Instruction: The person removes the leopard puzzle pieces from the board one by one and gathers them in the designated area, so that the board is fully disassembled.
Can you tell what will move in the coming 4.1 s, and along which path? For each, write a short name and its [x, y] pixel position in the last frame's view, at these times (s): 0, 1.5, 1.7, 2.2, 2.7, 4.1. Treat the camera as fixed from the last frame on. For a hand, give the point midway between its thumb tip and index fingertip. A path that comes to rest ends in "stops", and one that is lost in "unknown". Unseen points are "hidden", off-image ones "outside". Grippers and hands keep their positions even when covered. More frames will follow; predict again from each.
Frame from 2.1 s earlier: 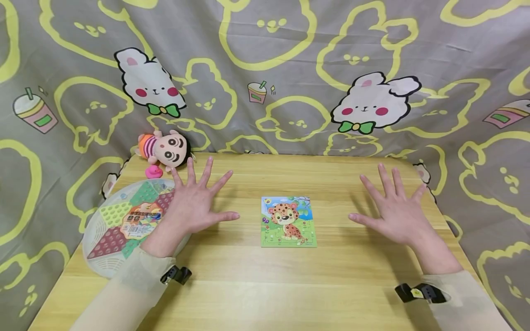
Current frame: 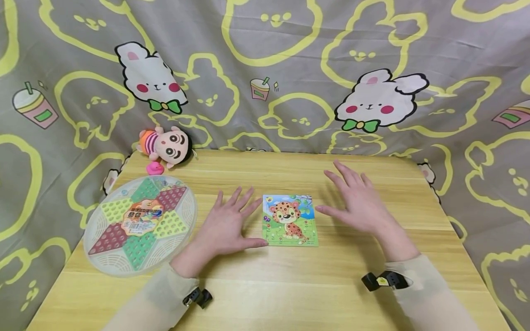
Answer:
left hand: [265, 221] [278, 233] stops
right hand: [323, 190] [290, 197] [285, 200] [274, 203] stops

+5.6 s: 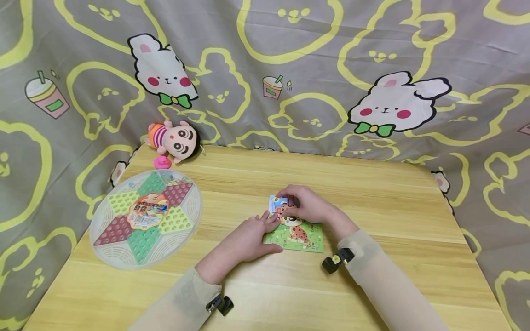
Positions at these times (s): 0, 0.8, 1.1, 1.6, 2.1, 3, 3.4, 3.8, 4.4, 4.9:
puzzle piece with sky and leopard ear: [281, 204] [281, 203] [284, 202] [291, 201] [308, 204] [338, 206] [340, 205] [341, 204] stops
left hand: [283, 235] [283, 236] [283, 236] [284, 236] [284, 236] [283, 236] [283, 236] [283, 236] [284, 236] [301, 241]
right hand: [278, 207] [281, 205] [284, 203] [292, 203] [308, 206] [341, 209] [343, 208] [342, 206] [338, 203] [319, 204]

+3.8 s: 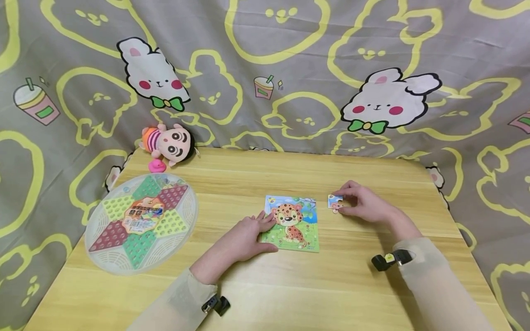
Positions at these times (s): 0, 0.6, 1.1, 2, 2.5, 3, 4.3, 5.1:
left hand: [278, 236] [279, 235] [296, 241] stops
right hand: [337, 204] [333, 201] [314, 202] [293, 209] [290, 211] [290, 209] [287, 210] [291, 207]

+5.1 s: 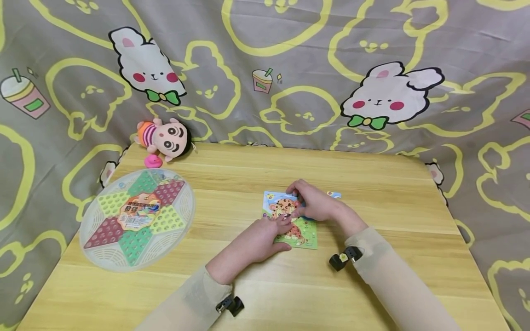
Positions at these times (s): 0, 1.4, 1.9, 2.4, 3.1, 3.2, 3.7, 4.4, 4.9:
puzzle piece with spotted leopard forehead: [289, 202] [289, 203] [290, 203] [297, 202] [322, 197] [326, 197] [344, 196] [358, 200] [358, 202]
right hand: [290, 204] [289, 208] [289, 207] [297, 204] [325, 201] [329, 201] [348, 199] [363, 202] [362, 204]

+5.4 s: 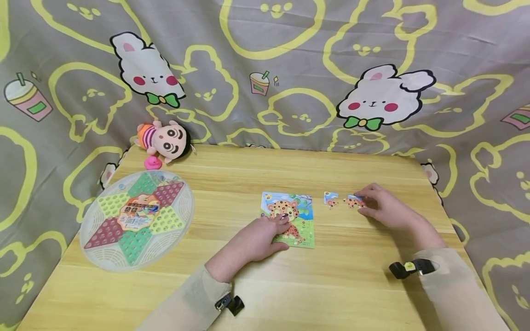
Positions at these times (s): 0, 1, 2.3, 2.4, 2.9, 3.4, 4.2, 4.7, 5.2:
left hand: [292, 237] [305, 239] unknown
right hand: [359, 203] [303, 203] [301, 206] [301, 206] [301, 206] [301, 205] [303, 205] [307, 203] [315, 200]

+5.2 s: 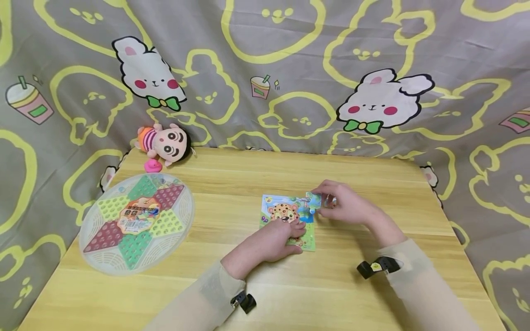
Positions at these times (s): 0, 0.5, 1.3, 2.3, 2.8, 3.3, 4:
blue-green puzzle piece with tree: [313, 201] [334, 199] [374, 199] [381, 208] stops
right hand: [315, 203] [338, 201] [377, 200] [384, 210] [384, 210] [371, 204] [332, 206]

